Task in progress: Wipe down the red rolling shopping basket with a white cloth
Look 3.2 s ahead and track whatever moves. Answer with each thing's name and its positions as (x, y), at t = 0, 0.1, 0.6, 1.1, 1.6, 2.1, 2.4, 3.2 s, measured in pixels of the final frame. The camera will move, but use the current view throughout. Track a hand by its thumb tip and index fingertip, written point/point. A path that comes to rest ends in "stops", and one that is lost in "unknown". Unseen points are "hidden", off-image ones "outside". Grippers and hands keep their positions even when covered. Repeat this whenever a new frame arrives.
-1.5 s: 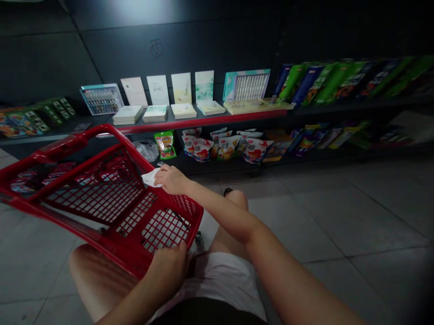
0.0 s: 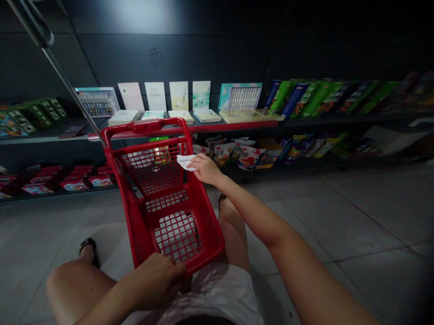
red rolling shopping basket: (163, 199) (165, 196) (150, 187) (142, 187) (134, 186) stops
white cloth: (186, 162) (187, 149) (176, 171) (190, 152) (178, 157) (180, 164) (185, 164) (170, 184)
left hand: (178, 281)/(182, 282) (168, 271)/(169, 272) (168, 255)/(165, 229) (158, 232)/(160, 227) (151, 234)/(155, 229) (150, 235)/(153, 233) (151, 236)/(154, 232) (157, 230)/(155, 228)
right hand: (195, 169)/(188, 169) (195, 156)/(187, 155) (184, 181)/(175, 177) (190, 157)/(189, 146) (175, 169)/(173, 157) (183, 168)/(177, 162) (183, 172)/(181, 164) (168, 197)/(167, 183)

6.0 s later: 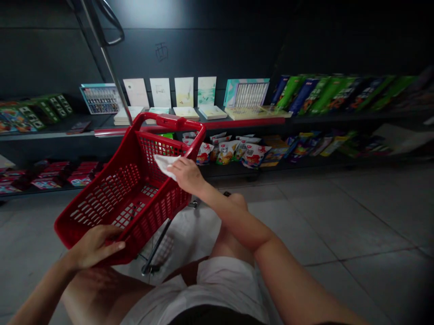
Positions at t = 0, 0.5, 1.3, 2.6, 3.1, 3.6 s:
red rolling shopping basket: (134, 190) (125, 190) (140, 186) (148, 184) (147, 183) (144, 190)
white cloth: (166, 165) (206, 133) (207, 148) hidden (167, 218) (208, 163)
left hand: (127, 235)/(127, 231) (167, 175)/(160, 180) (169, 181)/(163, 188) (176, 182)/(171, 187) (175, 185)/(169, 190) (185, 200)/(174, 197)
right hand: (174, 172)/(167, 169) (207, 138)/(203, 125) (209, 157)/(208, 140) unknown

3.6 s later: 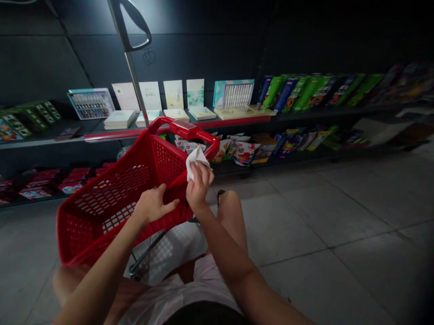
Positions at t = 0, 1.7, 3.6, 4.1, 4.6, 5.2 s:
white cloth: (196, 162) (214, 171) (166, 180) hidden hidden (203, 146)
right hand: (192, 179)/(188, 165) (224, 163)/(212, 174) (176, 193)/(177, 193) unknown

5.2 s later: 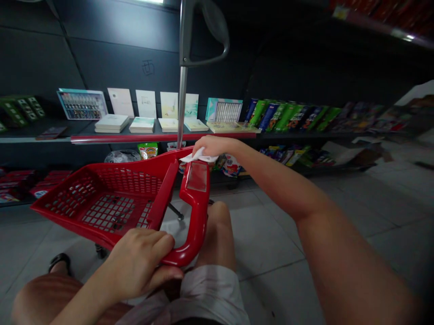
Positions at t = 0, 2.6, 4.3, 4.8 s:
red rolling shopping basket: (132, 203) (137, 213) (145, 214) (154, 205)
white cloth: (199, 157) (200, 180) hidden (213, 173)
left hand: (184, 273)/(165, 260) (150, 223)/(151, 181) (114, 278)/(140, 223) (126, 262)/(146, 216)
right hand: (205, 156)/(195, 159) (197, 192)/(200, 176) unknown

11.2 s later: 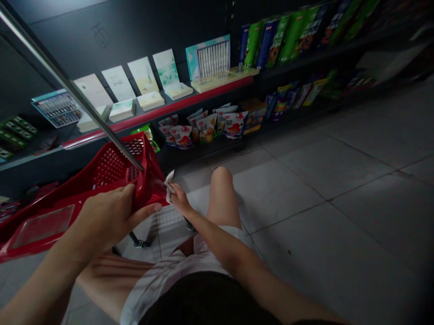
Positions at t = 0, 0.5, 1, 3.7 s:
white cloth: (169, 185) (155, 188) (164, 172) (140, 169)
left hand: (153, 205)/(132, 202) (135, 221)/(115, 229) unknown
right hand: (171, 194)/(163, 181) (160, 203)/(151, 187) (164, 181)/(164, 171) (150, 173)/(144, 172)

